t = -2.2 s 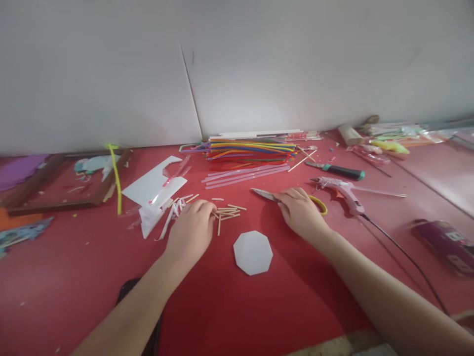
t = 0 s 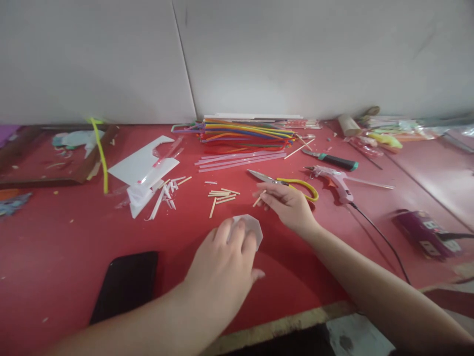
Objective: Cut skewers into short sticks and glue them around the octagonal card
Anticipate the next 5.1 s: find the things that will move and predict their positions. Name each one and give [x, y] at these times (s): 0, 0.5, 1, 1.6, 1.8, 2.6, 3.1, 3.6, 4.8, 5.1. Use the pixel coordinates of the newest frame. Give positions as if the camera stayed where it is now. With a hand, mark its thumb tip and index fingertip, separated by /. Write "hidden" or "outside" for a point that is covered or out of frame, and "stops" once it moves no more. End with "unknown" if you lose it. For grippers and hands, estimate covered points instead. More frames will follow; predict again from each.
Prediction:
white octagonal card: [245, 234] [242, 231] [239, 231] [236, 223] stops
short wooden stick: [259, 199] [255, 202] [255, 209] [257, 213] [257, 214] stops
left hand: [255, 268]/[252, 234] [232, 244]/[248, 236] [238, 253]/[254, 239] [238, 251]/[253, 245] [247, 261]/[252, 246] [238, 251]/[247, 239] stops
right hand: [260, 197]/[257, 187] [253, 203]/[255, 201] [254, 208]/[254, 204] [257, 216]/[257, 214] [257, 219]/[257, 218] [256, 221]/[257, 218] [257, 222]/[257, 221] [257, 223]/[258, 221] [258, 217]/[254, 216] [258, 218]/[254, 218]

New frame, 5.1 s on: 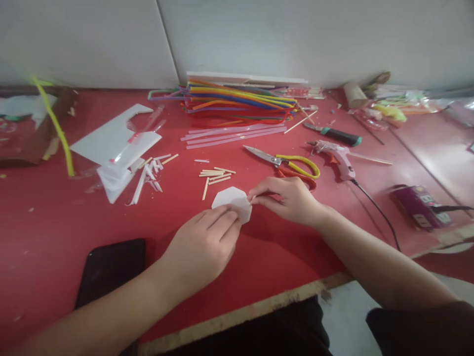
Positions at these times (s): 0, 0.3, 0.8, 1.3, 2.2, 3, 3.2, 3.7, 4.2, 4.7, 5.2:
right hand: [255, 199]/[251, 199] [255, 200]/[251, 201] [260, 200]/[251, 207] [260, 200]/[250, 206] [261, 202]/[242, 179] [261, 199]/[255, 203] stops

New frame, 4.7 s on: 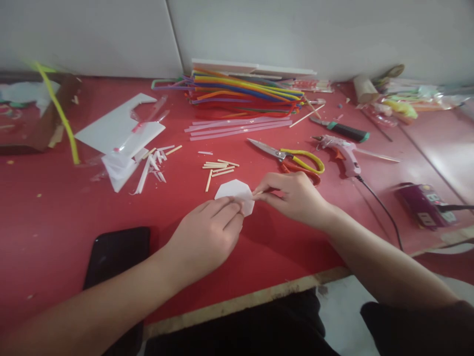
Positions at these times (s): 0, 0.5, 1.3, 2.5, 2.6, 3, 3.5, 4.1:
left hand: [237, 225]/[246, 212] [237, 224]/[247, 211] [240, 226]/[245, 213] [240, 226]/[246, 213] [239, 226]/[246, 213] [239, 226]/[246, 214] [240, 226]/[248, 212] [244, 230]/[241, 191]
right hand: [259, 193]/[258, 198] [260, 194]/[257, 198] [257, 194]/[258, 198] [261, 194]/[252, 195] [260, 194]/[253, 195] [259, 194]/[256, 195] [260, 194]/[254, 197] [259, 204]/[249, 203]

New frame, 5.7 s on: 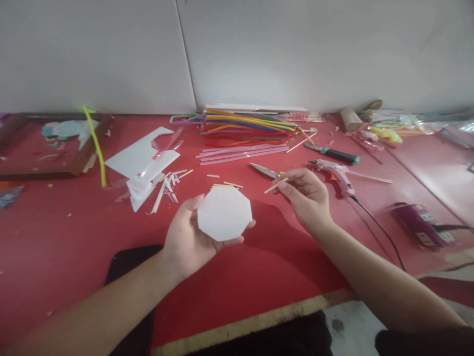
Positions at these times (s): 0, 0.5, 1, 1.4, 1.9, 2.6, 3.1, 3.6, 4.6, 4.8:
white octagonal card: [224, 214] [239, 233] [239, 235] [239, 232] [238, 235] [244, 239] stops
short wooden stick: [276, 186] [271, 196] [267, 198] [262, 195] [261, 200] [258, 201] [257, 203] [259, 210] [257, 214] [257, 215]
left hand: [209, 195]/[231, 196] [258, 253]/[250, 225] [239, 253]/[245, 224] [265, 269]/[247, 225] [242, 249]/[246, 232] [246, 255]/[246, 234] [259, 266]/[250, 237] [259, 264]/[255, 238] stops
right hand: [279, 184]/[282, 180] [270, 189]/[273, 186] [267, 193]/[269, 190] [267, 192]/[266, 192] [263, 195]/[268, 198] [260, 201]/[257, 199] [260, 204]/[256, 202] [261, 210]/[259, 208] [260, 215]/[257, 214] [259, 217]/[257, 216]

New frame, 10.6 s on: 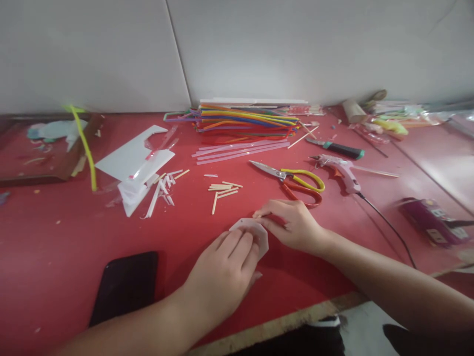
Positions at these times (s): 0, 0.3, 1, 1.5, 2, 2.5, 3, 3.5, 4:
white octagonal card: [248, 240] [248, 241] [248, 240] [248, 240] [242, 235] stops
short wooden stick: [259, 218] [260, 217] [259, 218] [270, 206] [264, 204] [260, 218] [260, 218] stops
left hand: [256, 265]/[258, 243] [257, 265]/[258, 242] [257, 266]/[259, 243] [255, 260]/[257, 243] [248, 253]/[250, 236] [252, 259]/[256, 240] [252, 262]/[255, 244] stops
right hand: [260, 218]/[257, 220] [259, 219]/[258, 222] [260, 218]/[257, 220] [272, 209]/[269, 207] [268, 206]/[261, 198] [263, 219]/[259, 217] [263, 219]/[258, 218] [263, 224]/[258, 227] [264, 222]/[257, 224]

